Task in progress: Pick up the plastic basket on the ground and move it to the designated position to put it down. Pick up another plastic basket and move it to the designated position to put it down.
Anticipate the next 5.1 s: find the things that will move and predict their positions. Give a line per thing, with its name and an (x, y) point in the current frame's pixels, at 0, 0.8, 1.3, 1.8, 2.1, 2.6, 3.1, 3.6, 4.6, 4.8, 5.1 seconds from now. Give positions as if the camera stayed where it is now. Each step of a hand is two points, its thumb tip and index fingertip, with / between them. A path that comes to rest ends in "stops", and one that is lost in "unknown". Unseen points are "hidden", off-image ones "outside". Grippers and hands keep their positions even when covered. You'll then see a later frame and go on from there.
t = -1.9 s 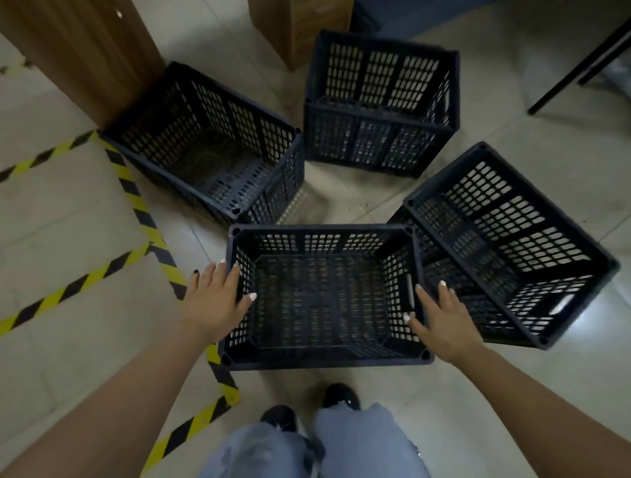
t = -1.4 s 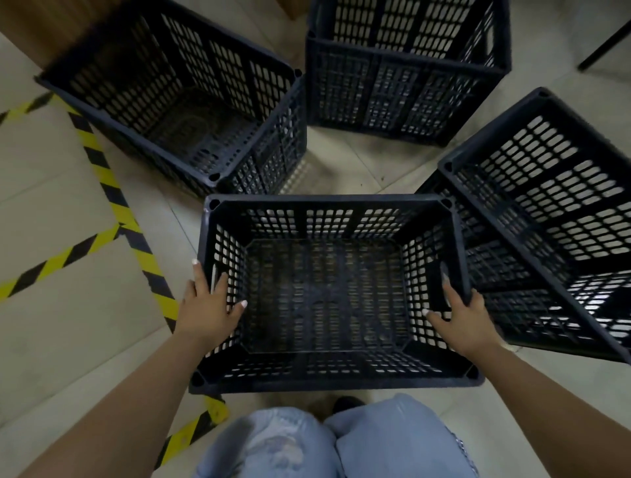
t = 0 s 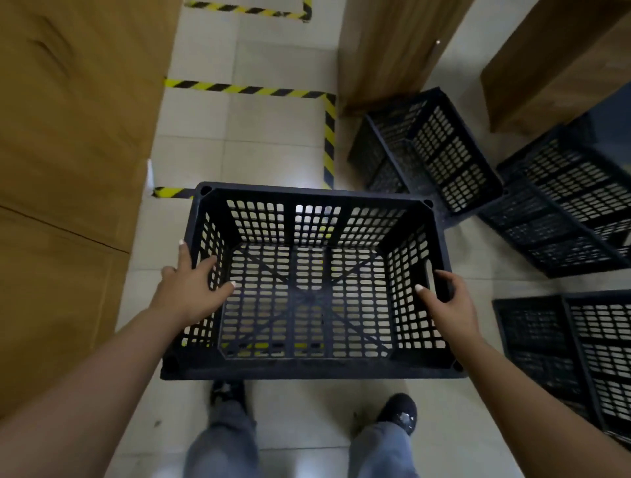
black plastic basket: (313, 284) (242, 257) (251, 259) (256, 269) stops
black plastic basket: (577, 360) (577, 360) (577, 360) (577, 360) (577, 360) (577, 360) (577, 360) (577, 360) (558, 365) (552, 364) (553, 364)
left hand: (233, 280)/(212, 253) (182, 248)/(170, 228) (198, 257)/(182, 237) (211, 257)/(202, 232) (254, 254)/(250, 212) (516, 359)/(507, 297) outside outside (616, 323)/(620, 306) (609, 323)/(618, 307) (608, 319)/(618, 301)
right hand: (420, 286)/(435, 271) (309, 259)/(325, 247) (306, 267)/(328, 252) (297, 284)/(318, 258) (336, 297)/(367, 261) (545, 417)/(580, 385) outside outside outside outside outside

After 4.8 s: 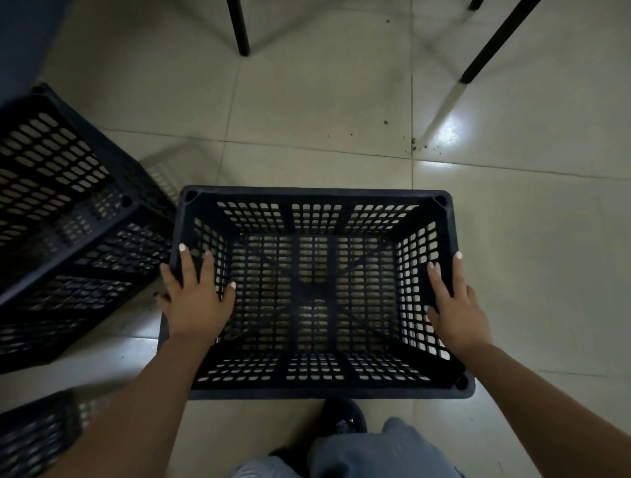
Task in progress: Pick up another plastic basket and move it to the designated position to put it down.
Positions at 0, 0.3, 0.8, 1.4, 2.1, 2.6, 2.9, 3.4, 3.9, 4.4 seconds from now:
black plastic basket: (317, 292) (318, 292) (301, 325) (241, 428) outside outside outside outside outside outside
left hand: (231, 285)/(207, 254) (224, 285)/(195, 254) (162, 342)/(132, 294) unknown
right hand: (426, 305)/(432, 264) (428, 297)/(434, 257) (430, 321)/(447, 267) outside/(590, 372) unknown

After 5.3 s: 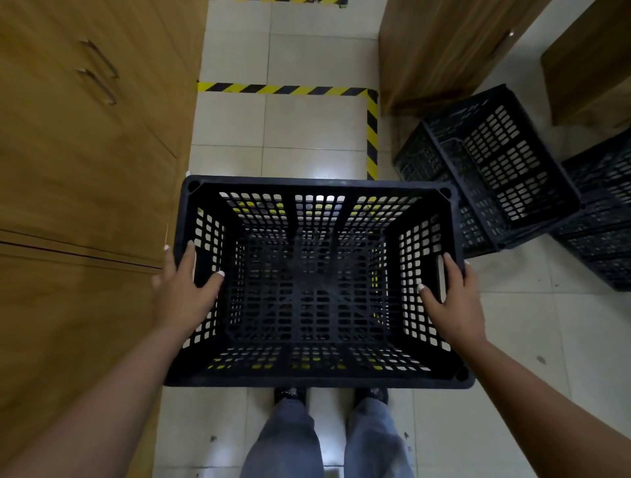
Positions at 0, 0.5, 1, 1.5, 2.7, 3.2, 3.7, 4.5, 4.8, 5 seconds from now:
black plastic basket: (318, 281) (312, 279) (320, 283) (320, 283) (312, 248) (315, 243) (316, 244) (321, 246) (318, 242) (316, 244)
left hand: (220, 273)/(191, 241) (213, 275)/(188, 243) (217, 276)/(193, 244) (229, 291)/(195, 251) (249, 391)/(225, 337) (246, 388)/(233, 362) (243, 381)/(229, 339) (210, 379)/(180, 337) (215, 372)/(189, 333) (220, 357)/(183, 309)
right hand: (420, 286)/(446, 254) (414, 280)/(435, 254) (423, 276)/(440, 252) (418, 305)/(434, 264) (426, 381)/(424, 354) (427, 376)/(431, 362) (401, 381)/(417, 339) (396, 383)/(416, 334) (396, 377)/(412, 332) (398, 363)/(424, 319)

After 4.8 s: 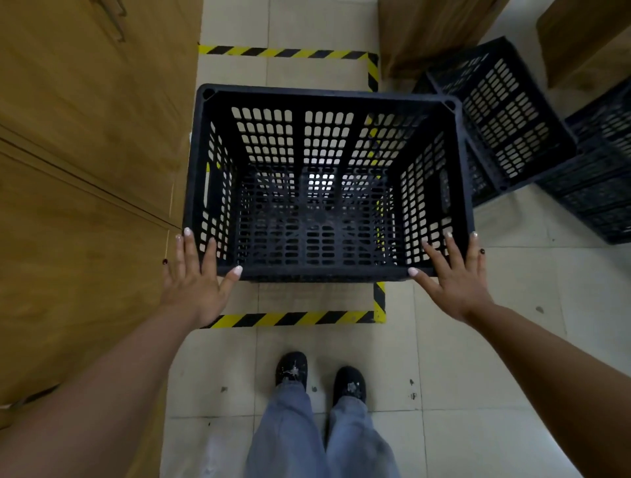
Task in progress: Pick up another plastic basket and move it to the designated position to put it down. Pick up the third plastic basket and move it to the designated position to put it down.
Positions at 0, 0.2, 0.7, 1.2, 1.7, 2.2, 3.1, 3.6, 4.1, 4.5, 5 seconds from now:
black plastic basket: (325, 187) (324, 189) (321, 218) (325, 218) (331, 217) (299, 198) stops
black plastic basket: (500, 118) (500, 118) (500, 118) (500, 118) (500, 118) (500, 118) (500, 118) (500, 118) (500, 118) (500, 118) (537, 186)
left hand: (240, 268)/(211, 239) (245, 251)/(207, 209) (245, 226)/(209, 191) (247, 226)/(213, 196) (243, 227)/(207, 197) (250, 218)/(215, 188) (630, 129)/(581, 107) outside/(592, 25) (523, 103)/(506, 95) (531, 127)/(511, 118) (548, 151)/(523, 131)
right hand: (413, 270)/(426, 240) (415, 258)/(437, 224) (422, 243)/(443, 215) (422, 243)/(448, 217) (417, 246)/(440, 222) (418, 242)/(441, 217) outside outside (568, 143)/(540, 160) (551, 171)/(542, 177) (593, 218)/(609, 211)

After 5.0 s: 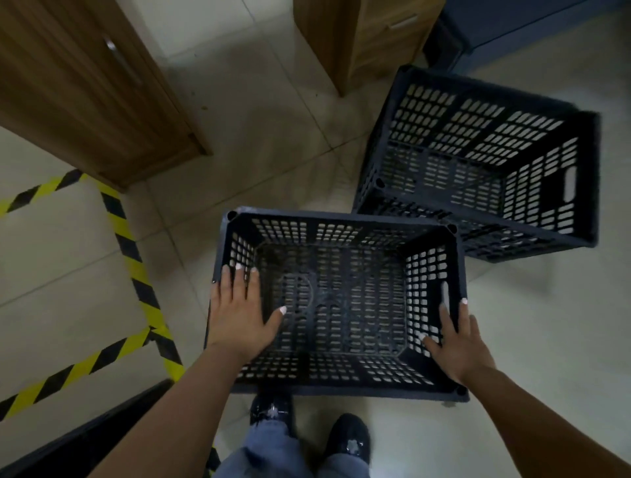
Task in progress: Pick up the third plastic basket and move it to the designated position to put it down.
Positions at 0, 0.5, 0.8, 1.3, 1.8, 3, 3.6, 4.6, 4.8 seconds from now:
black plastic basket: (337, 301) (342, 310) (336, 310) (345, 345) (454, 472) hidden hidden hidden hidden
left hand: (283, 304)/(251, 266) (272, 299)/(242, 271) (262, 295)/(240, 268) (198, 313)/(174, 273) unknown
right hand: (421, 334)/(443, 302) (420, 322)/(449, 288) (429, 321)/(451, 283) (528, 383)/(546, 312) unknown

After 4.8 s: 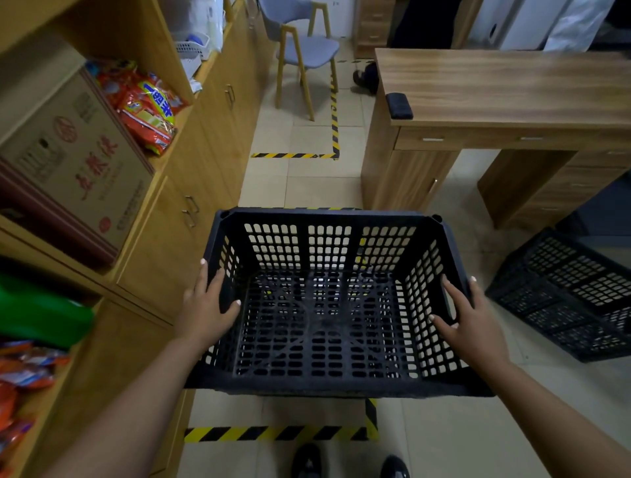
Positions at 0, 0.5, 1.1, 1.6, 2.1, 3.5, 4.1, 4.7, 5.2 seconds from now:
black plastic basket: (333, 302) (326, 297) (317, 293) (310, 299) (309, 300) (305, 302) (305, 299) (302, 298) (305, 302)
left hand: (240, 299)/(221, 267) (233, 292)/(221, 263) (227, 294)/(216, 265) (222, 298)/(210, 270) (221, 320)/(200, 283) (221, 325)/(201, 289) (223, 327)/(199, 291) (218, 320)/(197, 284) (221, 329)/(200, 293)
right hand: (432, 315)/(447, 279) (425, 310)/(438, 284) (414, 304)/(426, 279) (410, 307)/(421, 285) (411, 331)/(423, 301) (408, 336)/(421, 310) (404, 337)/(421, 310) (393, 341)/(415, 312) (402, 336)/(421, 309)

